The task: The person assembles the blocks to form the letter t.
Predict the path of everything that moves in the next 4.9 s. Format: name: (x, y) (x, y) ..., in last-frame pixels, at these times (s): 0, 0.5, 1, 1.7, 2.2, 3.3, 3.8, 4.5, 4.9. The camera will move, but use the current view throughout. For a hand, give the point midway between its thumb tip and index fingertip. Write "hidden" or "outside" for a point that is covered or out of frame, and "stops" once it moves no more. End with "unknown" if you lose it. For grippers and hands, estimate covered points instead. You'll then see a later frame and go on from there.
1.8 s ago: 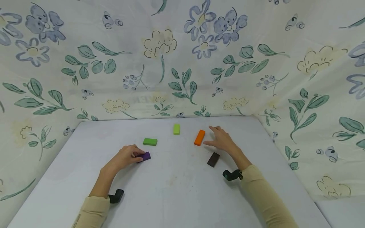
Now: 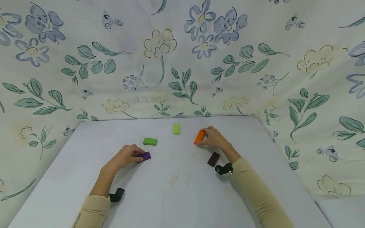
orange block: (200, 137) (199, 137) (199, 138) (199, 138) (194, 140) (185, 145) (181, 147) (177, 150) (176, 151)
right hand: (195, 138) (194, 138) (195, 137) (194, 138) (189, 140) (178, 145) (175, 147) (171, 150) (170, 151)

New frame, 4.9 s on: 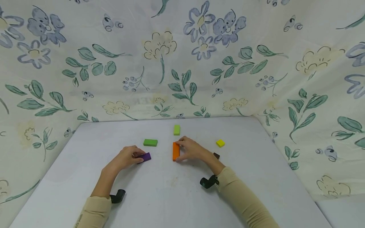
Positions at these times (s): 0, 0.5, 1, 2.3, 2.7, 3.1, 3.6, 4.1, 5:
purple block: (144, 157) (144, 157) (144, 157) (144, 157) (144, 158) (145, 158) (147, 158) (150, 154) (155, 142)
left hand: (138, 158) (138, 158) (138, 158) (139, 158) (138, 159) (138, 159) (140, 159) (142, 155) (148, 143)

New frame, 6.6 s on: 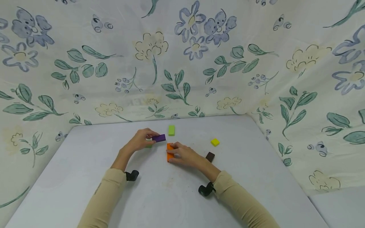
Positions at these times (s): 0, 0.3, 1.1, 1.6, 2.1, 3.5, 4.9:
left hand: (152, 139) (154, 139) (156, 141) (156, 142) (156, 142) (156, 142) (160, 148)

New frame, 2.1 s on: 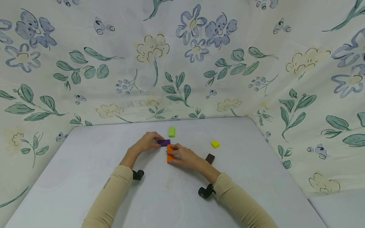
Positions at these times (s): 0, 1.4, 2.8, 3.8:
left hand: (156, 143) (157, 143) (161, 149) (163, 156)

